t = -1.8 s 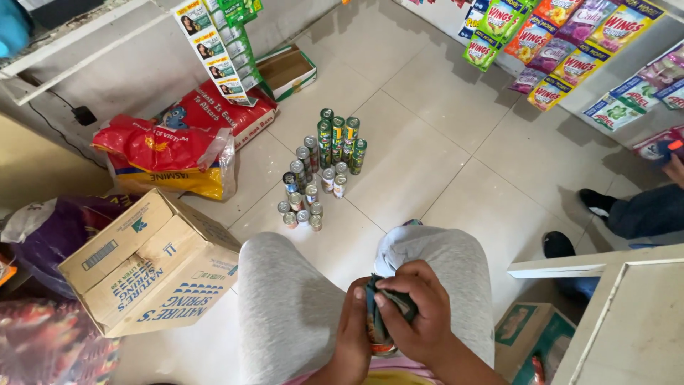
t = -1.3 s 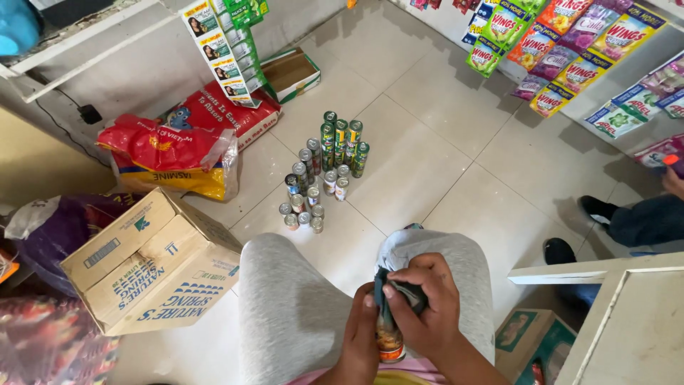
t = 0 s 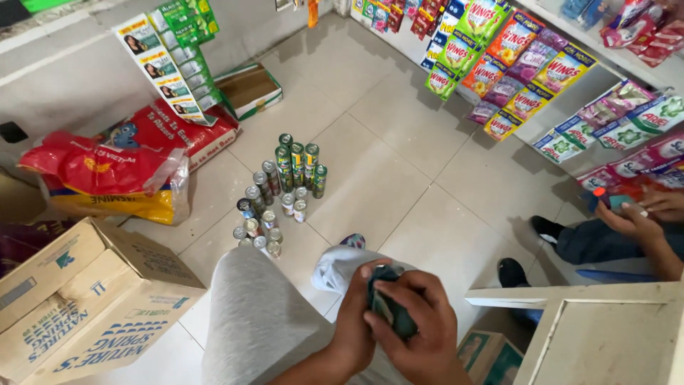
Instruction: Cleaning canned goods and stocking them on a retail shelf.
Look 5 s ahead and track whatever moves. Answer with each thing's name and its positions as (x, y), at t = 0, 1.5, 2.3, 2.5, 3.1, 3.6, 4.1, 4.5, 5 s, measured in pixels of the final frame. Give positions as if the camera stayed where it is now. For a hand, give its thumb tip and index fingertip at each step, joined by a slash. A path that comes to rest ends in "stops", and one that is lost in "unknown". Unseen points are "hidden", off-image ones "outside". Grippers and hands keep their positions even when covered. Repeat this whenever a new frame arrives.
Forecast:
white Century tuna can: (385, 299) (345, 357) (322, 331) (327, 343) (334, 339) (324, 333) (329, 337) (335, 353) (339, 357)
dark teal cleaning cloth: (391, 303) (351, 330) (317, 376) (338, 351) (327, 353) (316, 371) (319, 371) (347, 340) (354, 331)
left hand: (359, 271)/(386, 267) (323, 306)/(351, 313) (296, 293)/(332, 305) (306, 298)/(340, 308) (309, 299)/(343, 307) (296, 295)/(332, 301) (308, 297)/(336, 305) (321, 307)/(348, 314) (328, 309)/(353, 320)
right hand: (375, 313)/(389, 285) (330, 330)/(343, 314) (308, 371)/(317, 353) (320, 353)/(329, 334) (317, 356)/(325, 334) (305, 370)/(315, 349) (310, 369)/(322, 349) (332, 341)/(344, 322) (338, 331)/(349, 313)

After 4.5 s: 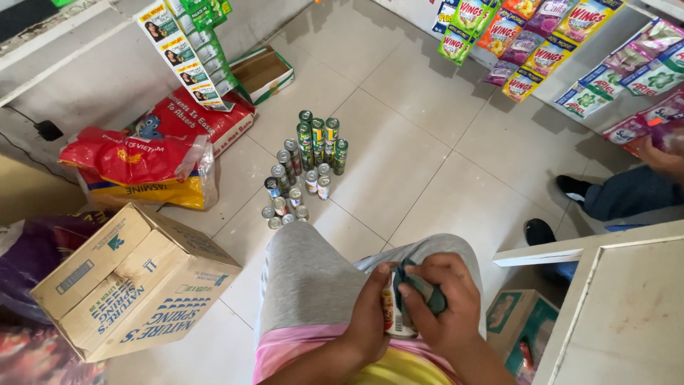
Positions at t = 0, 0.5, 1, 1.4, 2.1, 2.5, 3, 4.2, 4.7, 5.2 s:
white Century tuna can: (399, 306) (403, 308) (395, 300) (387, 291) (396, 294) (387, 290) (390, 293) (396, 305) (401, 310) (396, 304)
dark teal cleaning cloth: (417, 289) (423, 280) (413, 289) (390, 312) (401, 302) (387, 312) (396, 302) (407, 287) (414, 285) (406, 292)
left hand: (380, 265)/(406, 271) (389, 266)/(412, 276) (372, 264)/(399, 267) (361, 259)/(388, 261) (367, 262)/(394, 264) (358, 258)/(387, 260) (364, 260)/(391, 264) (371, 263)/(394, 269) (376, 265)/(402, 272) (370, 265)/(395, 271)
right hand: (402, 291)/(412, 273) (406, 282)/(416, 265) (398, 293)/(409, 275) (375, 320)/(383, 299) (385, 304)/(394, 284) (373, 321)/(382, 300) (382, 305)/(392, 286) (392, 295)/(402, 277) (396, 292)/(406, 274) (387, 302)/(398, 281)

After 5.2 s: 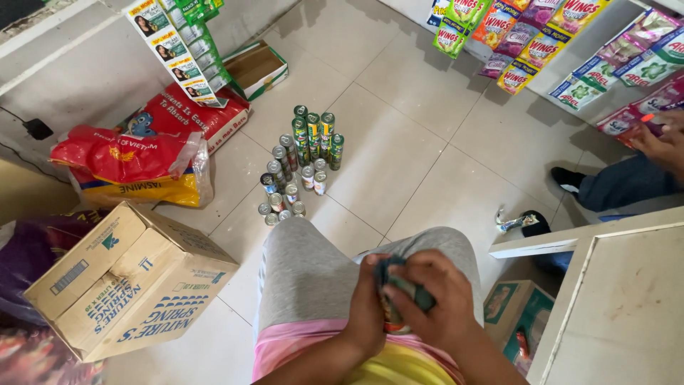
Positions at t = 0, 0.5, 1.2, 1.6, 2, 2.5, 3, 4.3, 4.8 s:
white Century tuna can: (393, 296) (391, 288) (396, 294) (387, 284) (392, 296) (404, 307) (394, 286) (398, 300) (397, 300)
dark teal cleaning cloth: (403, 283) (391, 296) (402, 282) (388, 303) (403, 290) (420, 285) (401, 296) (402, 281) (403, 279)
left hand: (366, 258)/(392, 263) (363, 253)/(389, 257) (366, 253)/(394, 260) (359, 248)/(385, 255) (371, 254)/(404, 256) (385, 261)/(414, 275) (367, 253)/(395, 256) (371, 261)/(393, 264) (369, 259)/(397, 249)
right hand: (385, 294)/(395, 273) (380, 308)/(385, 286) (386, 293)/(391, 271) (373, 318)/(377, 296) (391, 295)/(400, 274) (403, 290)/(411, 269) (391, 306)/(397, 284) (389, 292)/(395, 272) (388, 291)/(394, 272)

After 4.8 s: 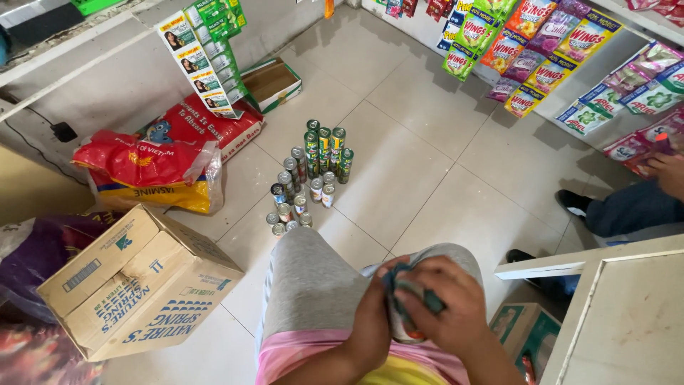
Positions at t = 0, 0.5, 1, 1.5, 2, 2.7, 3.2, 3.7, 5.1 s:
white Century tuna can: (404, 311) (391, 280) (368, 267) (360, 278) (376, 281) (391, 301) (382, 292) (383, 288) (382, 284)
dark teal cleaning cloth: (411, 289) (396, 296) (371, 234) (363, 251) (379, 289) (397, 283) (383, 306) (388, 300) (386, 307)
left hand: (377, 269)/(405, 261) (367, 254)/(394, 253) (341, 239)/(367, 240) (337, 256)/(358, 249) (347, 254)/(383, 257) (370, 260)/(397, 269) (351, 257)/(395, 270) (354, 256)/(387, 267) (352, 255)/(387, 272)
right hand: (396, 301)/(402, 282) (389, 309)/(392, 289) (364, 242)/(367, 225) (354, 258)/(347, 246) (374, 301)/(374, 280) (391, 294)/(393, 273) (376, 322)/(379, 301) (381, 309)/(383, 290) (381, 326)/(380, 305)

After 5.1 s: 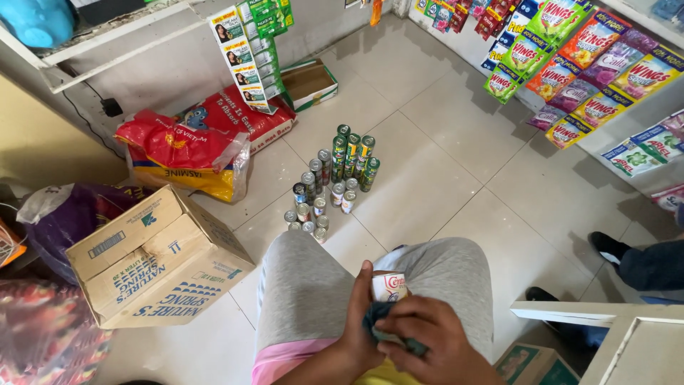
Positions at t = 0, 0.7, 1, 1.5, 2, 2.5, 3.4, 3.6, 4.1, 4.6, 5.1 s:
white Century tuna can: (389, 302) (394, 302) (392, 297) (402, 315) (401, 307) (389, 304) (393, 298) (409, 320) (391, 299) (395, 303) (399, 314)
dark teal cleaning cloth: (391, 326) (399, 307) (394, 321) (418, 286) (405, 306) (379, 333) (396, 310) (425, 286) (388, 326) (394, 317) (405, 287)
left hand: (363, 268)/(395, 290) (367, 270)/(400, 278) (369, 268)/(395, 271) (382, 276)/(400, 276) (382, 274)/(406, 269) (362, 268)/(404, 279) (365, 266)/(406, 274) (387, 276)/(419, 287) (365, 262)/(402, 268) (368, 267)/(405, 272) (374, 272)/(403, 271)
right hand: (384, 345)/(386, 323) (390, 318)/(395, 299) (382, 330)/(391, 312) (401, 293)/(411, 277) (394, 317)/(402, 299) (370, 346)/(379, 329) (383, 320)/(391, 304) (409, 286)/(420, 275) (372, 344)/(382, 326) (380, 322)/(394, 311) (389, 294)/(404, 285)

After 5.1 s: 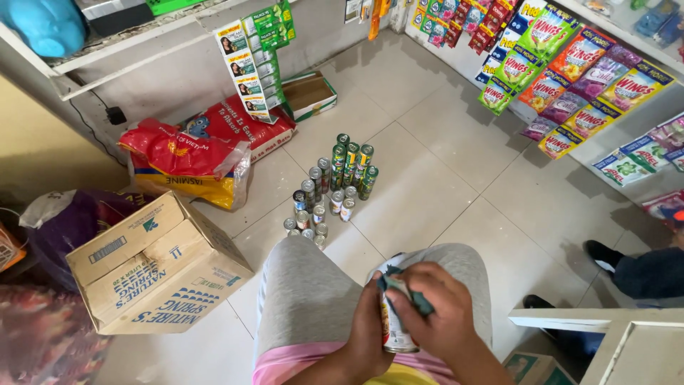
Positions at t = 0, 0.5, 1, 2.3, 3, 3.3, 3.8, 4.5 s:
white Century tuna can: (397, 320) (396, 317) (387, 308) (386, 307) (383, 307) (396, 323) (399, 325) (403, 320)
dark teal cleaning cloth: (403, 291) (407, 293) (384, 331) (382, 331) (382, 332) (404, 295) (403, 297) (419, 298)
left hand: (372, 278)/(400, 278) (372, 276)/(403, 286) (361, 274)/(395, 279) (359, 271)/(393, 276) (356, 274)/(387, 280) (373, 280)/(400, 291) (376, 286)/(402, 288) (375, 280)/(406, 272)
right hand: (387, 297)/(402, 288) (390, 299)/(404, 289) (370, 346)/(382, 331) (369, 345)/(379, 329) (371, 348)/(383, 330) (389, 302)/(404, 295) (389, 312)/(401, 300) (405, 301)/(418, 293)

